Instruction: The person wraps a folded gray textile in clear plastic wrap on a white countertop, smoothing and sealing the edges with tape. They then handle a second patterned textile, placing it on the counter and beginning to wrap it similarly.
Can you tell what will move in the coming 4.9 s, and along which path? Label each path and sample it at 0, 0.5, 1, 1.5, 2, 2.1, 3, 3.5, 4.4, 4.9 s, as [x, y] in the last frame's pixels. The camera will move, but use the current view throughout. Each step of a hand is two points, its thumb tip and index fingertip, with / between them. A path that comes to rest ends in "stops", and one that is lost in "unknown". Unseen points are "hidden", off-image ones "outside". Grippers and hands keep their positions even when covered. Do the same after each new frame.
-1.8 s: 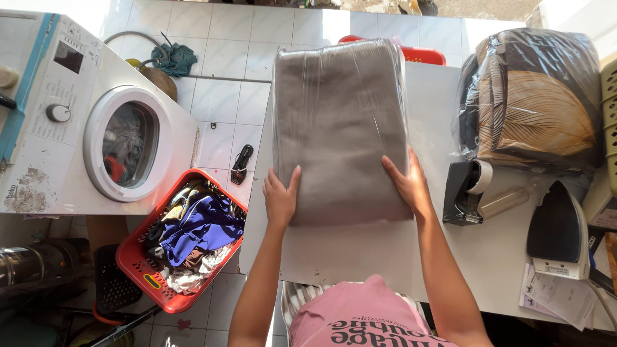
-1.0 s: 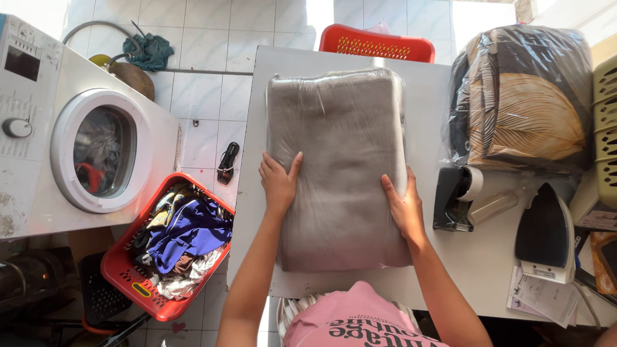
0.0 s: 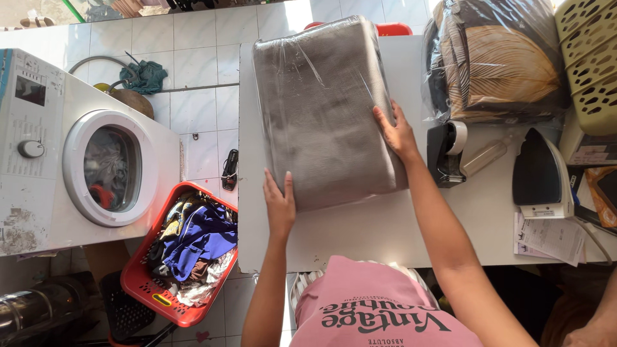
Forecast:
gray folded textile in clear plastic: [328, 116] [322, 122] [331, 97] [366, 56] [364, 58] [364, 58] [329, 95] [336, 76] [346, 73] [344, 65]
left hand: [290, 175]/[265, 170] [295, 189]/[271, 176] [299, 158]/[282, 143] [326, 88]/[310, 74] [325, 89]/[308, 77] [324, 96]/[307, 85] [274, 134]/[252, 122] [267, 88]/[241, 79] [294, 133]/[260, 97] [294, 124]/[263, 88]
right hand: [371, 105]/[392, 94] [364, 162]/[385, 131] [366, 137]/[379, 113] [389, 73]/[407, 48] [390, 74]/[406, 51] [391, 80]/[404, 57] [373, 82]/[393, 53] [344, 146]/[343, 100] [408, 114]/[385, 74] [421, 105]/[384, 68]

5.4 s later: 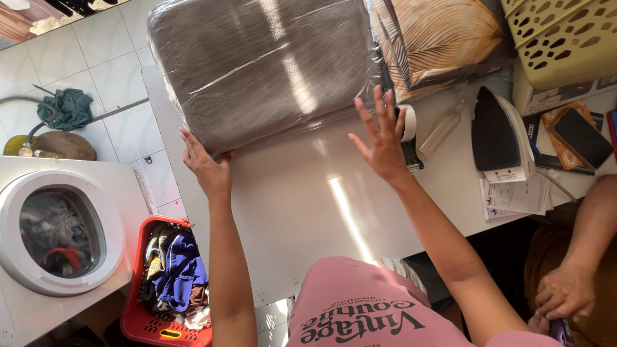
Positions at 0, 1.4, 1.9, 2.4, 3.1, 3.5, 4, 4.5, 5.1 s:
leaf-patterned folded textile in clear plastic: [439, 39] outside outside outside outside [338, 63] [250, 188] [258, 218] [282, 212]
left hand: [234, 153]/[179, 128] outside/[386, 2] outside/[401, 22] [403, 3]/[413, 9] outside [244, 98]/[257, 84] [179, 253]/[189, 231] [215, 260]/[217, 241] [227, 269]/[219, 251]
right hand: [347, 136]/[356, 98] [427, 56]/[426, 38] [471, 40]/[465, 22] [406, 102]/[459, 36] [426, 27]/outside [332, 156]/[307, 149] [275, 290]/[256, 275] [335, 192]/[330, 195] [350, 184]/[339, 188]

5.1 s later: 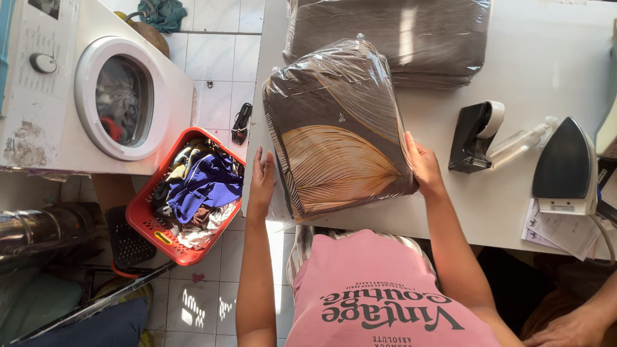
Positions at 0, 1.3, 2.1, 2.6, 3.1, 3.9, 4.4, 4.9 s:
leaf-patterned folded textile in clear plastic: [337, 130] [333, 134] [322, 133] stops
left hand: [268, 157]/[261, 149] [280, 193]/[267, 176] [265, 208]/[255, 195] [260, 229]/[254, 224] [261, 235]/[258, 230] [265, 227]/[264, 223] [265, 224]/[264, 221] [265, 237]/[255, 227]
right hand: [409, 133]/[393, 138] [404, 167]/[404, 161] [338, 174]/[335, 167] [257, 233]/[253, 228] [265, 231]/[265, 223] [269, 223]/[264, 217] [265, 221]/[260, 215] [251, 203]/[239, 203]

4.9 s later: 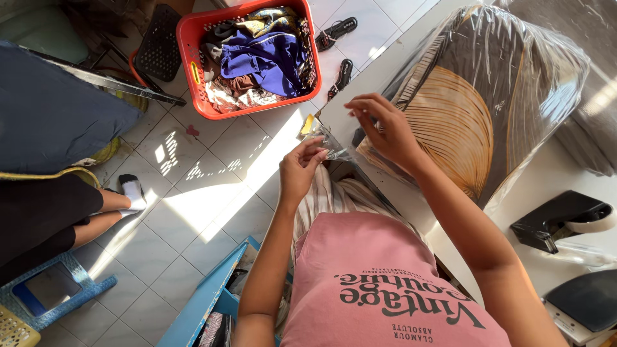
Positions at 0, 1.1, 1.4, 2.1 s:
leaf-patterned folded textile in clear plastic: [477, 106] [483, 101] [487, 98] [485, 103]
left hand: [325, 152]/[321, 137] [441, 116]/[435, 61] stops
right hand: [357, 115]/[347, 106] [477, 133]/[534, 115] stops

